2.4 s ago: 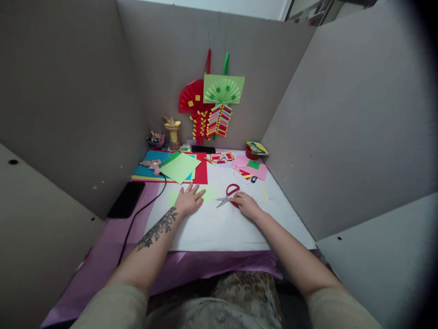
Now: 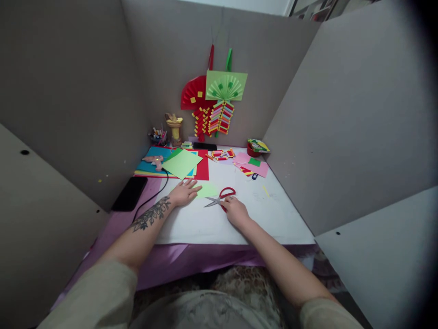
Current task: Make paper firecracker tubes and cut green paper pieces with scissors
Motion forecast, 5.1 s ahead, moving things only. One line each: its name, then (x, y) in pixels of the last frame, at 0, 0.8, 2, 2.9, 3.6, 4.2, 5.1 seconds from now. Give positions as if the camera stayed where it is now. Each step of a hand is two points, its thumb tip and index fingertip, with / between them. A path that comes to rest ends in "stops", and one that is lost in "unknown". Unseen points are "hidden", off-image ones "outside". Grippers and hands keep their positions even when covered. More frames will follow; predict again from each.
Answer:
red-handled scissors: (222, 198) (216, 201) (209, 203) (197, 206) (185, 209) (258, 188) (259, 188)
light green paper strip: (201, 190) (201, 190) (201, 190) (201, 190) (201, 190) (198, 189) (204, 178)
left hand: (196, 194)/(202, 187) (197, 194)/(202, 187) (192, 193)/(199, 187) (192, 193)/(199, 188) (192, 193)/(198, 187) (192, 193)/(194, 187) (204, 178)/(197, 178)
right hand: (227, 207)/(220, 205) (220, 209)/(215, 209) (212, 212)/(207, 211) (199, 215)/(194, 213) (187, 218)/(184, 217) (258, 192)/(254, 191) (209, 175)/(209, 173)

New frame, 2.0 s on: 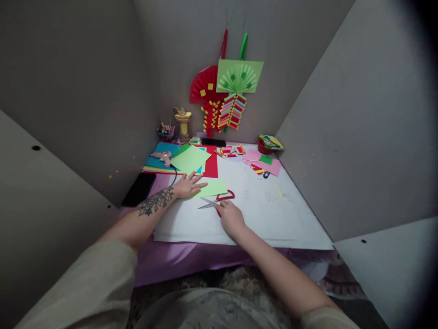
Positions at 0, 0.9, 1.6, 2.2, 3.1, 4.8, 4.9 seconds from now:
red-handled scissors: (218, 201) (206, 203) (193, 206) (270, 187) stops
light green paper strip: (209, 188) (209, 188) (209, 188) (207, 186) (213, 175) (207, 171) (207, 172)
left hand: (200, 189)/(207, 184) (200, 190)/(207, 184) (200, 190)/(206, 184) (200, 190)/(202, 184) (213, 175)/(206, 175) (204, 167)/(203, 161) unknown
right hand: (221, 210)/(215, 208) (208, 213)/(203, 211) (196, 215)/(192, 214) (270, 191)/(265, 190) (219, 172)/(218, 169) unknown

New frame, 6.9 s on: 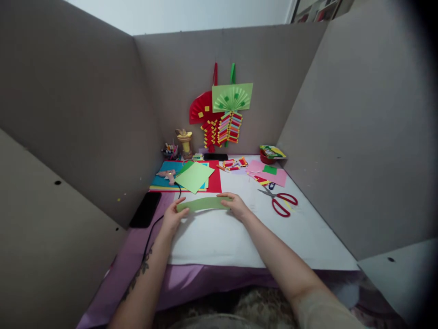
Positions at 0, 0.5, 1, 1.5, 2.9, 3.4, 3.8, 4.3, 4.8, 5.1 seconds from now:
light green paper strip: (204, 204) (203, 209) (206, 209) (209, 206) (213, 184) (211, 184) (212, 185) (212, 185) (217, 188) (215, 182)
left hand: (189, 208)/(185, 197) (193, 215)/(192, 205) (196, 216)/(197, 209) (192, 211)/(192, 206) (216, 181)/(213, 176) (213, 181)/(210, 177) (215, 182)/(212, 176) (214, 182)/(211, 176) (219, 189)/(220, 184) (217, 184)/(216, 181)
right hand: (221, 202)/(219, 196) (220, 206)/(216, 198) (221, 206)/(218, 202) (226, 199)/(224, 198) (229, 195)/(228, 197) (232, 198)/(228, 199) (228, 199)/(226, 201) (227, 196)/(227, 200) (227, 197)/(222, 197) (226, 195)/(224, 197)

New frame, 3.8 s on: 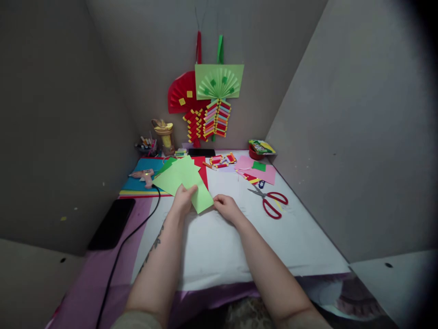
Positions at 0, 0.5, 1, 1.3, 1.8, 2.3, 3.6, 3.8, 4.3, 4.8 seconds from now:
light green paper strip: (197, 189) (197, 189) (202, 193) (200, 185) (209, 186) (210, 185) (215, 188) (215, 189) (216, 192) (216, 201)
left hand: (199, 186)/(196, 178) (198, 186)/(196, 178) (205, 194)/(206, 187) (202, 188)/(202, 183) (201, 182)/(210, 182) (212, 190)/(213, 186) (208, 191)/(211, 190) (208, 191)/(210, 192) (208, 194)/(209, 194) (207, 195)/(208, 192)
right hand: (215, 204)/(213, 206) (214, 201)/(215, 205) (215, 203)/(208, 203) (214, 201)/(211, 203) (219, 195)/(221, 201) (219, 193)/(221, 200) (222, 190)/(222, 194) (222, 190)/(222, 194) (221, 195)/(224, 196) (224, 195)/(222, 193)

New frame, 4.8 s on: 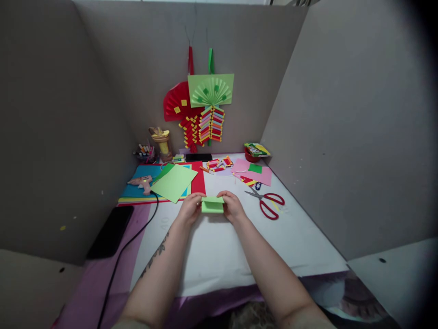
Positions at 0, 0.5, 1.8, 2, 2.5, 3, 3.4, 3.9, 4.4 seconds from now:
light green paper strip: (213, 205) (211, 190) (215, 202) (215, 204) (216, 206) (220, 206) (212, 203) (210, 205) (209, 200)
left hand: (205, 199)/(205, 197) (209, 198)/(207, 196) (211, 204)/(215, 201) (210, 204)/(215, 202) (212, 206)/(217, 205) (212, 201)/(216, 204) (204, 193)/(205, 196) (205, 195)/(206, 196) (200, 192)/(201, 194)
right hand: (221, 199)/(219, 197) (218, 195)/(219, 195) (215, 200)/(213, 195) (214, 200)/(212, 197) (216, 199)/(215, 201) (222, 194)/(222, 196) (221, 195)/(220, 197) (218, 198)/(216, 201) (211, 200)/(211, 201)

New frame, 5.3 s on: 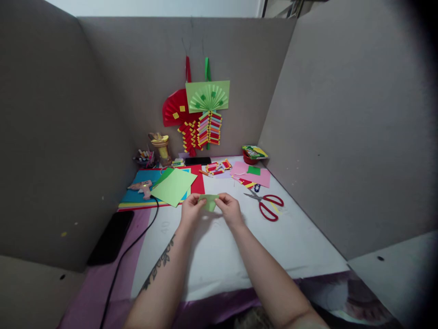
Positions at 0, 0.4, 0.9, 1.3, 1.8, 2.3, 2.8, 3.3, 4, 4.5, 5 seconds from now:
light green paper strip: (209, 202) (213, 204) (209, 208) (201, 201) (212, 208) (206, 207) (209, 209) (200, 204) (211, 202) (205, 202) (205, 207)
left hand: (206, 200)/(203, 199) (210, 204)/(207, 204) (206, 201)/(206, 202) (194, 194)/(193, 195) (210, 204)/(211, 204) (195, 198)/(197, 200) (207, 202)/(208, 204) (192, 197)/(192, 200) (213, 208)/(212, 205) (207, 202)/(204, 192) (200, 197)/(203, 200)

